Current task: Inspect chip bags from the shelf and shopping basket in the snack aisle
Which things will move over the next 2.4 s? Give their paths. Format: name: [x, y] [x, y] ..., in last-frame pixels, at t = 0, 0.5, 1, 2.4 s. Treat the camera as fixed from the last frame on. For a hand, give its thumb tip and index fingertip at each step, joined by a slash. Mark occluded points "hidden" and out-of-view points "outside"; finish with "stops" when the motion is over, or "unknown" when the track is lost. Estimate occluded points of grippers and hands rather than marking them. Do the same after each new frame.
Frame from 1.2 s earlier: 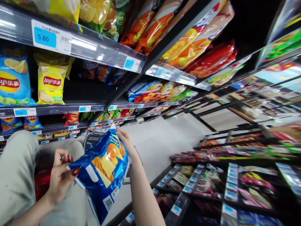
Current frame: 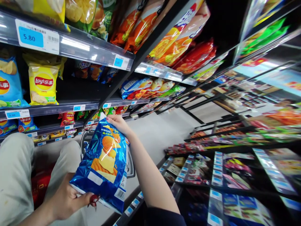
blue chip bag: [103, 163] [100, 169] [98, 168] [101, 157]
left hand: [93, 194]/[95, 205] [95, 200]/[96, 216] [91, 189]/[92, 208] [91, 181]/[87, 193]
right hand: [106, 118]/[110, 125] [99, 123]/[103, 128] [97, 125]/[98, 130] [107, 120]/[110, 126]

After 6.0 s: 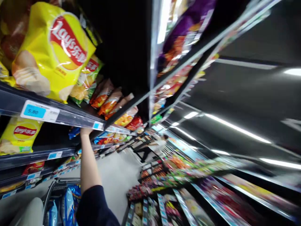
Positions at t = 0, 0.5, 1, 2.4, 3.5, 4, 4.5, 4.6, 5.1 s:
blue chip bag: hidden [68, 174] outside outside outside outside outside outside outside

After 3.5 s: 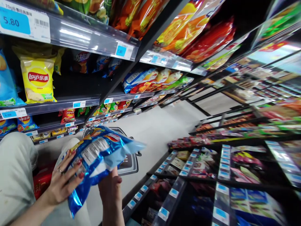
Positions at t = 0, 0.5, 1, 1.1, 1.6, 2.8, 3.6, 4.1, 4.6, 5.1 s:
blue chip bag: [96, 160] [106, 162] [100, 162] [99, 161] [95, 166] [92, 165] [86, 171] [92, 168] [102, 159] [96, 167]
left hand: [79, 180]/[84, 178] [87, 202]/[100, 196] [80, 169]/[85, 161] [81, 167]/[83, 159] [80, 167]/[83, 156] [63, 155]/[64, 158] [58, 165]/[61, 158] [66, 166]/[66, 174] [84, 193]/[85, 189] [96, 205]/[97, 213]
right hand: [118, 173]/[109, 152] [123, 164]/[106, 152] [117, 162]/[104, 155] [116, 162]/[102, 153] [123, 142]/[119, 136] [117, 148]/[117, 153] [110, 149]/[109, 153] [113, 141]/[113, 145] [113, 120]/[118, 125] [99, 125]/[102, 128]

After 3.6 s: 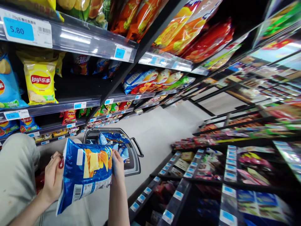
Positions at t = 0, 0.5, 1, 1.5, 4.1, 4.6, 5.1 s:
blue chip bag: [87, 171] [94, 168] [103, 158] [97, 166] [146, 194] [117, 172] [92, 168]
left hand: [60, 164]/[63, 158] [68, 165]/[68, 173] [86, 193]/[87, 189] [97, 204]/[98, 212] [99, 200]/[103, 189] [91, 184]/[79, 160] [83, 172]/[93, 176]
right hand: [111, 150]/[110, 154] [113, 141]/[114, 145] [113, 120]/[118, 125] [99, 125]/[103, 128] [178, 163]/[143, 142] [148, 147]/[127, 130] [124, 125]/[123, 130]

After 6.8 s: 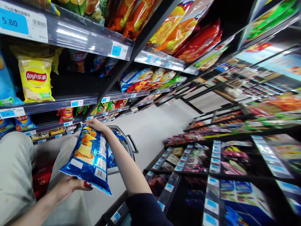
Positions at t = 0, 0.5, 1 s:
blue chip bag: [89, 157] [90, 150] [92, 153]
left hand: [90, 183]/[91, 175] [83, 178]/[83, 163] [82, 178]/[81, 168]
right hand: [85, 125]/[88, 127] [95, 115]/[98, 119] [100, 117]/[104, 123]

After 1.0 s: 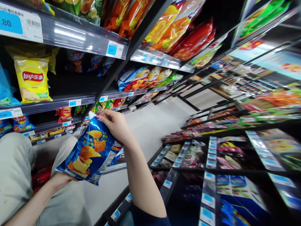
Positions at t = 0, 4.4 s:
blue chip bag: [90, 152] [99, 147]
left hand: [80, 177]/[79, 167] [76, 149]/[77, 131]
right hand: [97, 116]/[101, 122] [126, 149]/[124, 139]

